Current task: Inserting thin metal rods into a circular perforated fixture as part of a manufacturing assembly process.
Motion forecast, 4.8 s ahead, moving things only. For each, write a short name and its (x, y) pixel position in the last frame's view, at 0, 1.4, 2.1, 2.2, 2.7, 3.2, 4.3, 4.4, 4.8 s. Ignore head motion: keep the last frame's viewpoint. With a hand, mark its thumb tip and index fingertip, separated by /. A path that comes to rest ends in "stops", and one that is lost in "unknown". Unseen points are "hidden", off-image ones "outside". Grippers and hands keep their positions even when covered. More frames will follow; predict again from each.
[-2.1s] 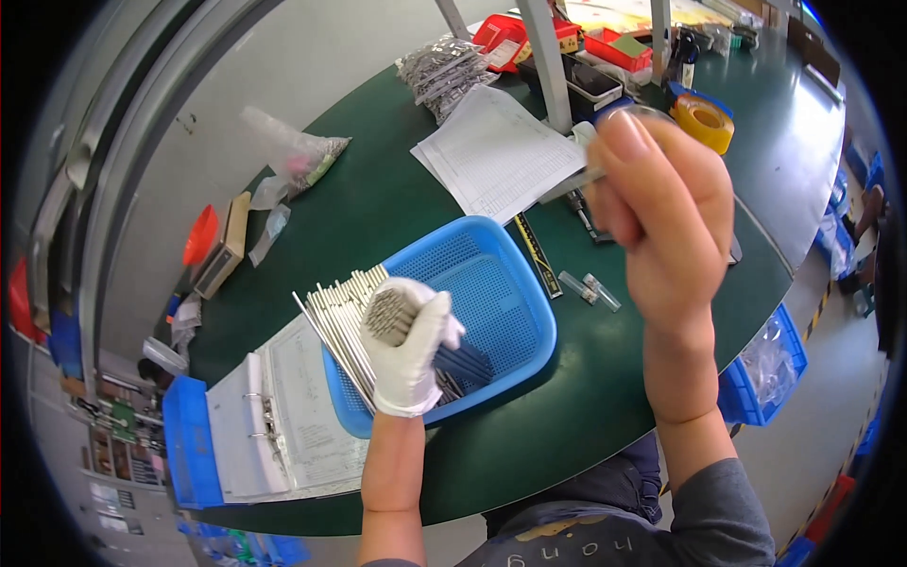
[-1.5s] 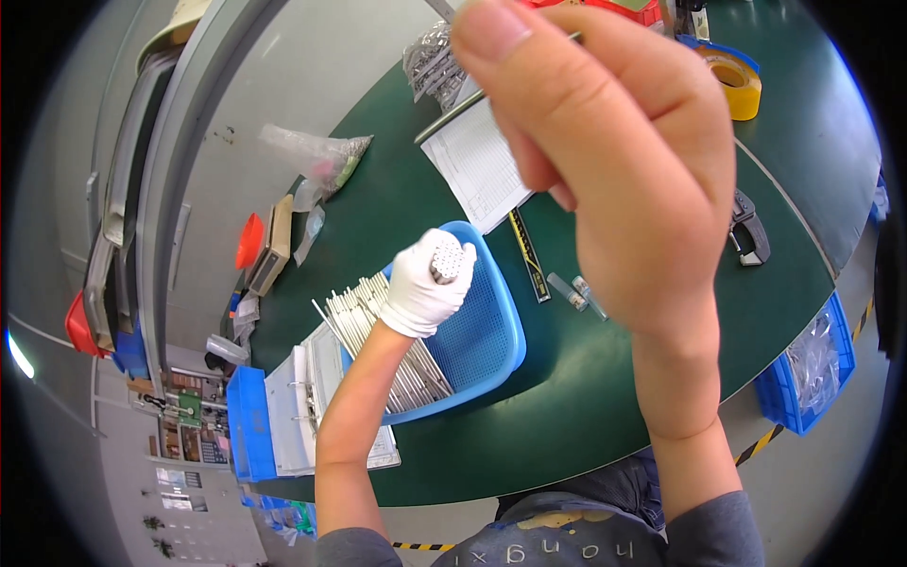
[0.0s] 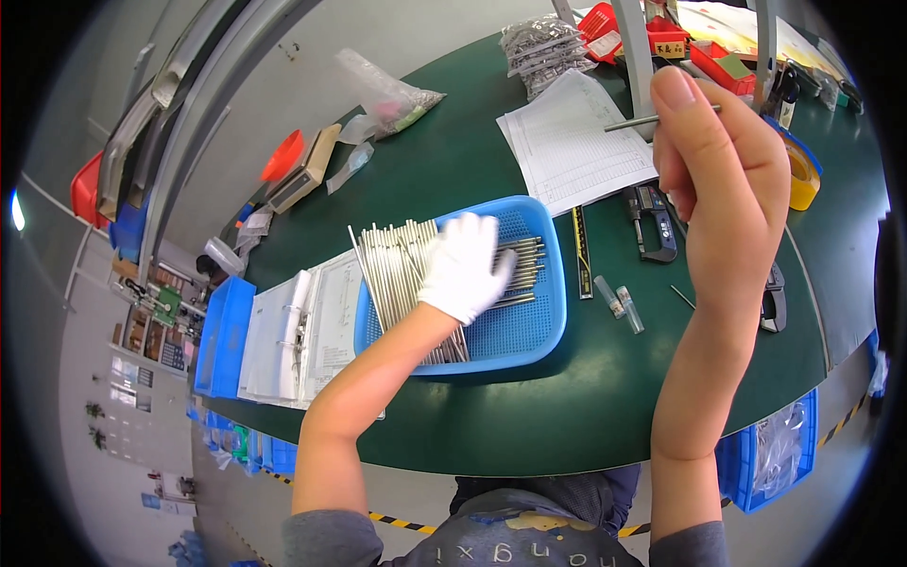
bundle of metal tubes: hidden (392, 278) (374, 301) (365, 303) (415, 299) (433, 298) (489, 310) (493, 310) (510, 320)
thin metal pin: (660, 118) (725, 103) (703, 101) (681, 106) (631, 123) (498, 228) (445, 267) (445, 267) (429, 281)
left hand: (511, 257)/(489, 225) (407, 264)/(379, 239) (369, 257)/(350, 255) (349, 249)/(332, 257) (418, 252)/(400, 251) (482, 284)/(456, 294) (524, 296)/(498, 289) (529, 294)/(503, 288) (542, 313)/(520, 293)
right hand: (670, 61)/(662, 150) (763, 93)/(724, 124) (712, 58)/(708, 139) (695, 64)/(694, 148) (638, 84)/(654, 163) (503, 226)/(528, 240) (444, 252)/(452, 254) (443, 255)/(451, 253) (429, 274)/(446, 270)

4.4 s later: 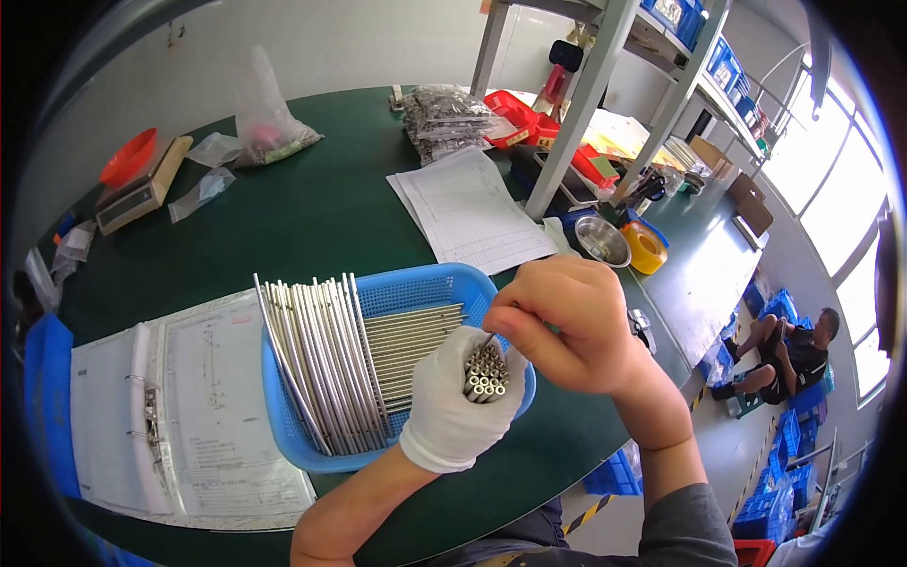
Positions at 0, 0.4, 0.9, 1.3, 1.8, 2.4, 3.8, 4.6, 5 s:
thin metal pin: (493, 333) (483, 350) (509, 340) (495, 351) (514, 350) hidden hidden hidden (508, 352)
left hand: (521, 355)/(500, 352) (511, 372)/(495, 356) (519, 361)/(497, 359) (511, 372)/(498, 360) (518, 370)/(503, 364) (512, 370)/(499, 359) (521, 374)/(503, 353) (518, 380)/(499, 359) (516, 370)/(502, 356)
right hand: (493, 321)/(498, 319) (482, 342)/(512, 336) (507, 323)/(527, 323) (494, 342)/(518, 338) (517, 332)/(548, 335) (494, 345)/(526, 343) (479, 342)/(517, 345) (490, 352)/(523, 349) (509, 341)/(546, 344)

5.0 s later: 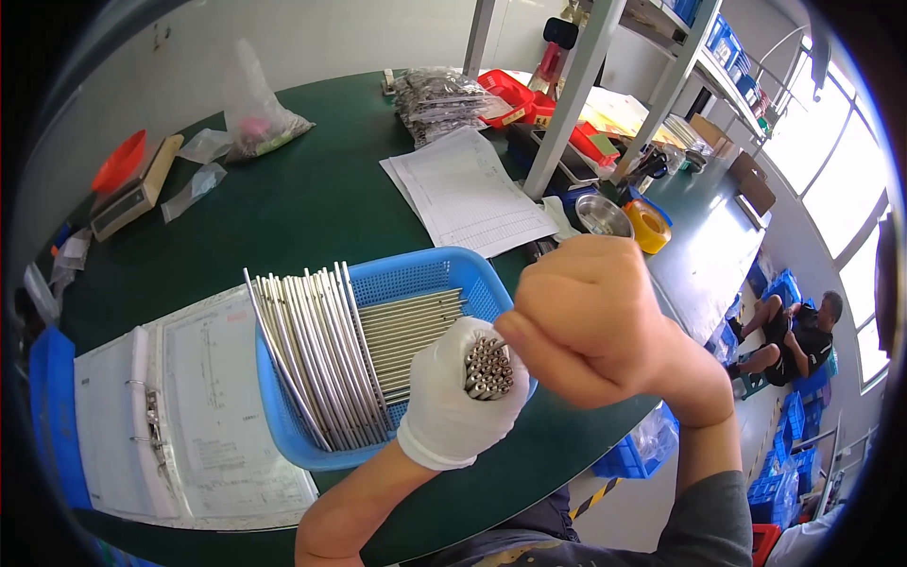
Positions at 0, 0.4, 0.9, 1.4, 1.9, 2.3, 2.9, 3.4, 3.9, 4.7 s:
thin metal pin: (505, 343) (509, 343) (514, 342) (512, 343) (511, 344) (513, 351) (517, 361) (520, 371) hidden hidden
right hand: (505, 331)/(545, 334) (502, 332)/(538, 336) (516, 323)/(556, 332) (506, 353)/(550, 346) (513, 324)/(555, 334) (511, 355)/(557, 352) (515, 371)/(542, 358) (529, 348)/(585, 346) (498, 358)/(547, 352) (498, 340)/(540, 347)

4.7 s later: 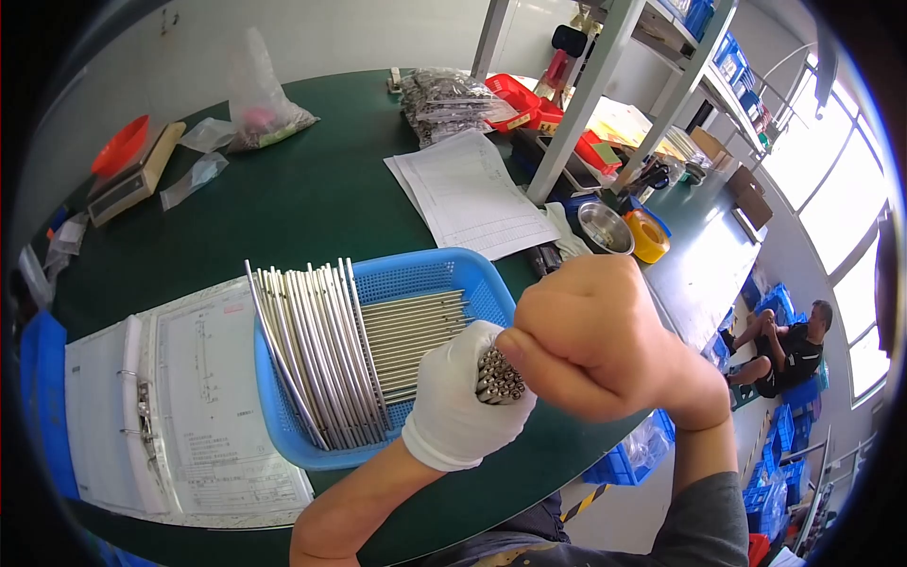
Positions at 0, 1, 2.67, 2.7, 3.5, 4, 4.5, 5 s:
thin metal pin: hidden hidden (519, 356) (519, 356) (533, 349) (520, 366) (537, 369) (540, 368)
right hand: (514, 341)/(554, 348) (515, 361)/(546, 359) (519, 365)/(532, 353) (520, 364)/(533, 351) (527, 358)/(536, 350) (517, 375)/(533, 365) (536, 372)/(547, 363) (544, 369)/(551, 361)

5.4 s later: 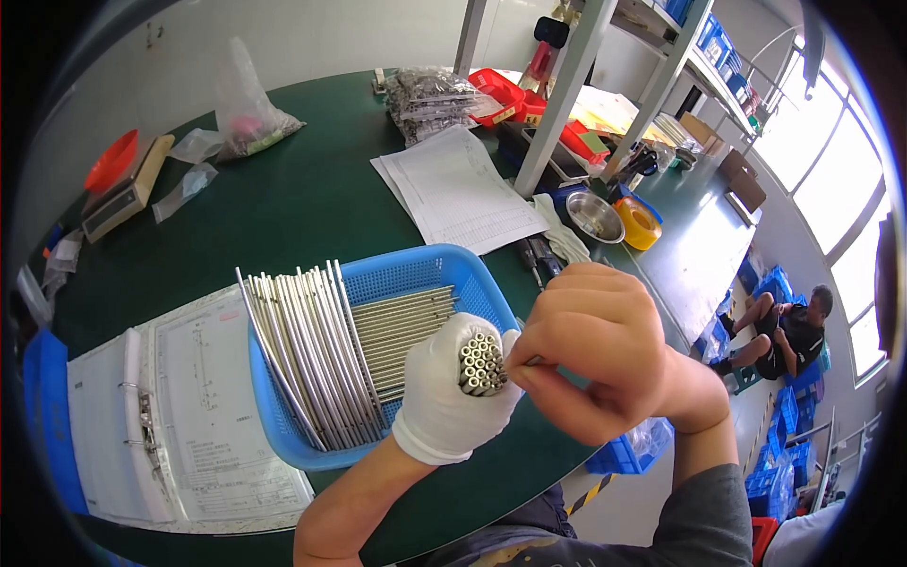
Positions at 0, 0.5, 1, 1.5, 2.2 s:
thin metal pin: (523, 364) (515, 365) (508, 367) (512, 371) (490, 380)
right hand: (524, 370)/(536, 360) (513, 374)/(524, 361) (507, 376)/(521, 362) (507, 380)/(519, 370) (497, 376)/(514, 364)

